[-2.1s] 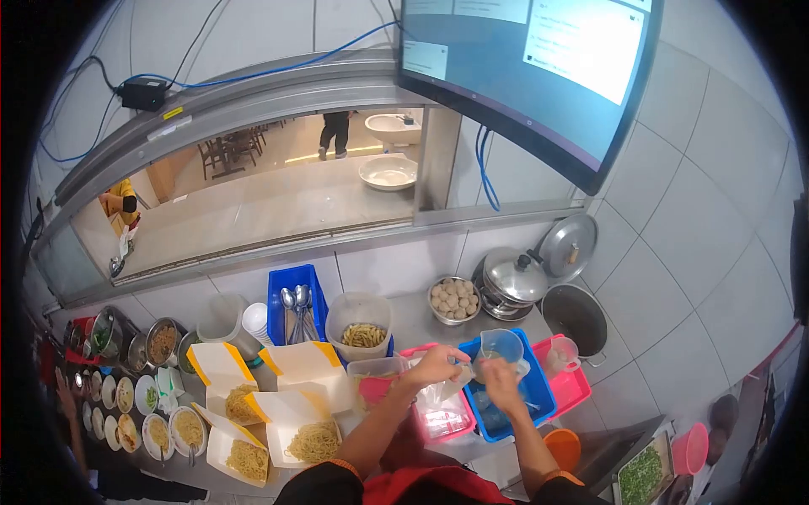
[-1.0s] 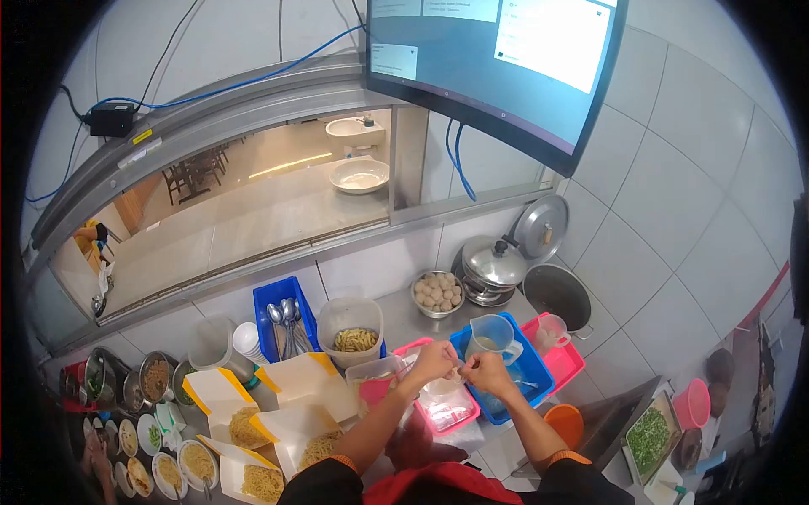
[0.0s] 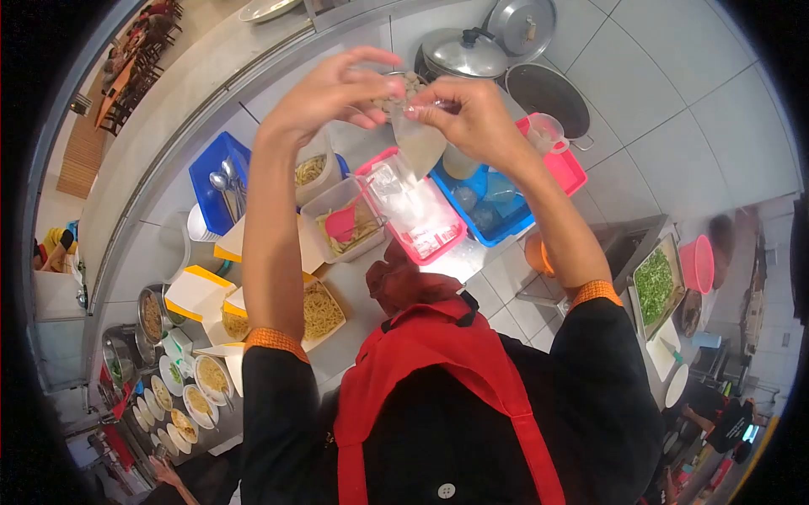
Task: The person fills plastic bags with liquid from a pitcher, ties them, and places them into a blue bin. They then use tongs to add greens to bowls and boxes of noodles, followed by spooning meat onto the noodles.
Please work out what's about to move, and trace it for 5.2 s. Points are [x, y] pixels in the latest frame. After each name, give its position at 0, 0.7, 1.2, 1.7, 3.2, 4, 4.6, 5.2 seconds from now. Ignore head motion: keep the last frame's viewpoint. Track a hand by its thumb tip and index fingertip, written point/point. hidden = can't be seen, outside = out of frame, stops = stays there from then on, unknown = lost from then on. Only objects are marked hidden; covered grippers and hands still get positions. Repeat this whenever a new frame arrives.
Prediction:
clear plastic bag of liquid: [418, 139] [358, 78] [299, 92] [239, 134] [369, 210] [431, 207] [437, 211] [433, 218]
left hand: [397, 106]/[399, 83] [356, 34]/[347, 31] [278, 23]/[283, 19] [241, 57]/[235, 66] [352, 170]/[351, 150] [448, 218]/[441, 210] [434, 211]/[432, 205] [428, 203]/[423, 198]
right hand: [413, 111]/[412, 97] outside [331, 25]/outside outside [380, 138]/[358, 121] [441, 202]/[445, 204] [440, 199]/[440, 199] [431, 199]/[427, 191]

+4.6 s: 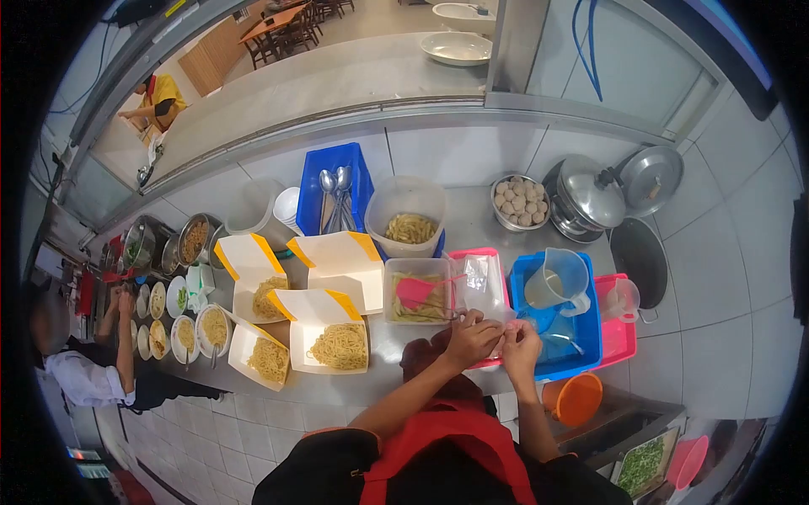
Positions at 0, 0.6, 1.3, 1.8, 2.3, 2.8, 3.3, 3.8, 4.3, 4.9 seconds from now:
left hand: [500, 330]/[501, 324] [498, 319]/[496, 312] [500, 314]/[499, 306] [501, 321]/[504, 314] [500, 328]/[498, 321] [500, 319]/[499, 315] [496, 316]/[490, 315] [499, 324]/[502, 320] [504, 324]/[500, 319] [514, 317]/[514, 313]
right hand: [510, 322]/[509, 322] [503, 318]/[503, 311] [506, 319]/[506, 315] [512, 314]/[511, 322] [507, 318]/[507, 325] [509, 309]/[510, 315] [500, 306]/[502, 308] [507, 325]/[512, 322] [507, 314]/[511, 322] [517, 313]/[514, 310]

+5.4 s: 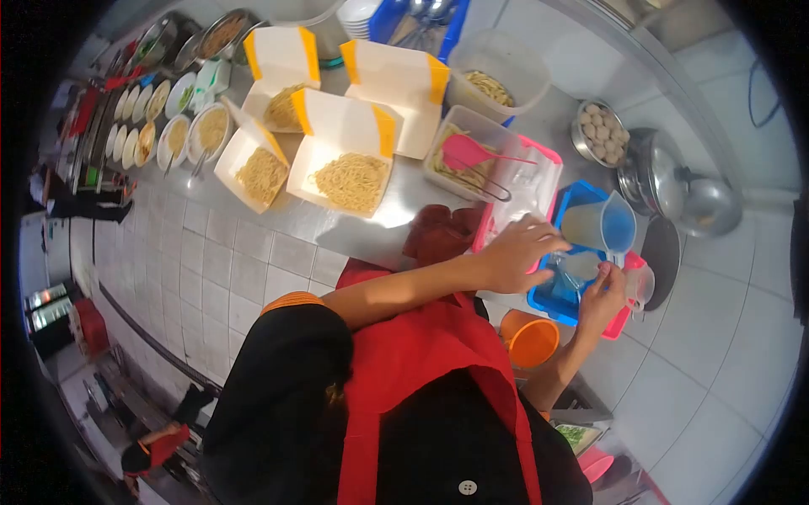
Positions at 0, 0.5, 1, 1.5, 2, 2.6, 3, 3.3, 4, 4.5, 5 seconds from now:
clear plastic bag of liquid: [578, 269] [605, 272] [561, 274] hidden hidden hidden hidden hidden hidden hidden hidden
steel bowl of leafy greens: [154, 44] [154, 44] [154, 44] [154, 44] [160, 40] [159, 102] [171, 124] [176, 145] [168, 162] [157, 165] [162, 165]
metal tongs: hidden hidden hidden [145, 39] [145, 39] [200, 83] [206, 97] [206, 85] [203, 151] [205, 121] [204, 118]
left hand: [549, 267]/[561, 246] [343, 225]/[352, 214] [356, 217]/[366, 207] [130, 81]/[137, 79] [141, 63]/[141, 65] [134, 140]/[131, 142] [144, 170]/[142, 171] [149, 190]/[145, 190] [141, 201]/[139, 198] [132, 199]/[131, 195] [140, 200]/[137, 198]
right hand: [606, 263]/[603, 260] [645, 293]/[637, 283] [579, 267]/[580, 263] [399, 88]/[426, 78] [206, 87]/[206, 76] [159, 93]/[159, 84] [156, 115]/[151, 105] [140, 111]/[140, 102] [160, 172]/[150, 162] [165, 137]/[173, 126] [153, 130]/[159, 121]

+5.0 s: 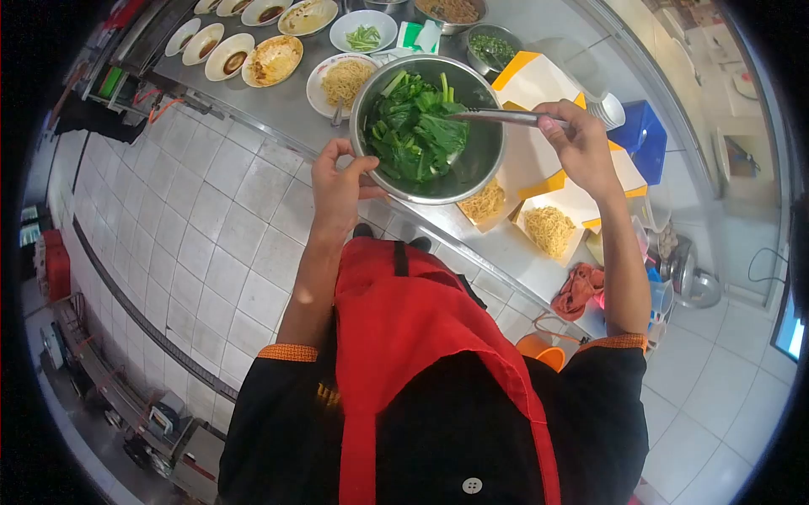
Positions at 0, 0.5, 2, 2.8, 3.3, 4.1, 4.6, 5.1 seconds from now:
steel bowl of leafy greens: [427, 129] [305, 177] [240, 86] stops
metal tongs: [499, 116] [399, 44] [376, 51] [450, 66] [376, 68] [378, 65] [374, 55] [364, 63]
left hand: [375, 156]/[363, 148] [264, 225]/[261, 221] [212, 130]/[207, 130] [214, 125]/[210, 125] [211, 129]/[208, 127] stops
right hand: [540, 118]/[538, 110] [416, 29]/[414, 18] [376, 36]/[371, 25] [469, 51]/[463, 42] [378, 58]/[377, 48] [380, 56]/[378, 42] [375, 39]/[368, 27] [368, 51]/[356, 43]

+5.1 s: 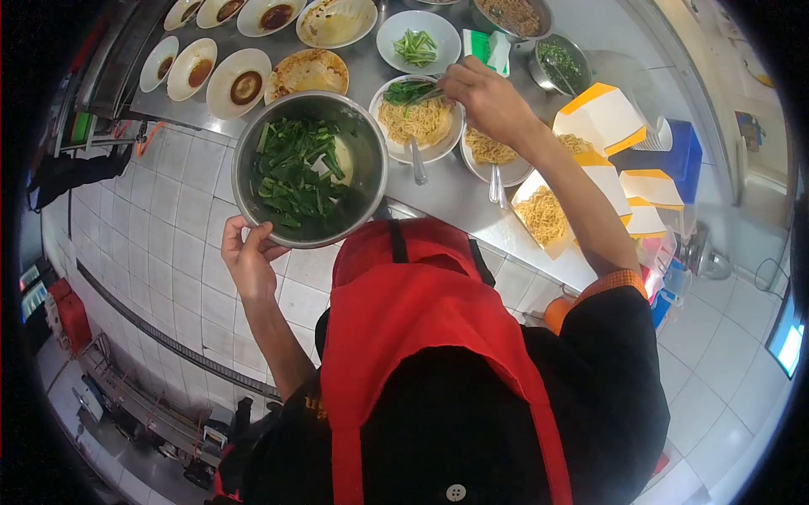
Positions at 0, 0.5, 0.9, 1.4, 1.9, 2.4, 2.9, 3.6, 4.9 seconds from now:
steel bowl of leafy greens: [311, 169] [310, 169] [312, 168] [379, 145] [439, 146] [456, 143] [388, 140] [369, 142] [494, 138]
metal tongs: [430, 88] [434, 82] [444, 59] [446, 104] [530, 138] [512, 138] [563, 126] [537, 133] [542, 177]
left hand: [262, 218]/[256, 216] [264, 220]/[257, 218] [264, 220]/[256, 217] [316, 184]/[306, 177] [370, 168]/[361, 158] [391, 165]/[379, 155] [324, 171]/[313, 165] [308, 181]/[296, 177] [426, 143]/[415, 132]
right hand: [462, 97]/[445, 85] [464, 86]/[450, 70] [480, 70]/[473, 45] [477, 105]/[478, 89] [570, 154]/[578, 138] [549, 144]/[546, 141] [586, 134]/[589, 124] [553, 145]/[554, 138] [563, 206]/[575, 182]

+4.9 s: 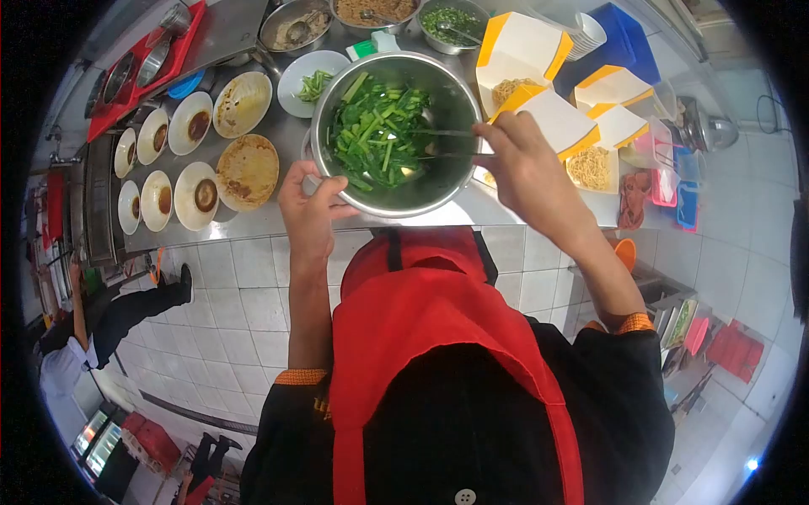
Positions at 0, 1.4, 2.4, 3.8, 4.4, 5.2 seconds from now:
steel bowl of leafy greens: [396, 134] [470, 151] [511, 138] [389, 153] [513, 135] [527, 134]
metal tongs: [449, 144] [568, 167] [549, 161] [590, 191] [573, 182] [569, 150]
left hand: [338, 174]/[325, 170] [425, 184]/[409, 179] [473, 178]/[461, 171] [357, 208]/[343, 207] [474, 174]/[460, 167] [495, 172]/[482, 168]
right hand: [487, 159]/[483, 129] [583, 173]/[586, 167] [564, 171]/[569, 164] [597, 198]/[606, 183] [587, 204]/[596, 176] [598, 156]/[594, 154]

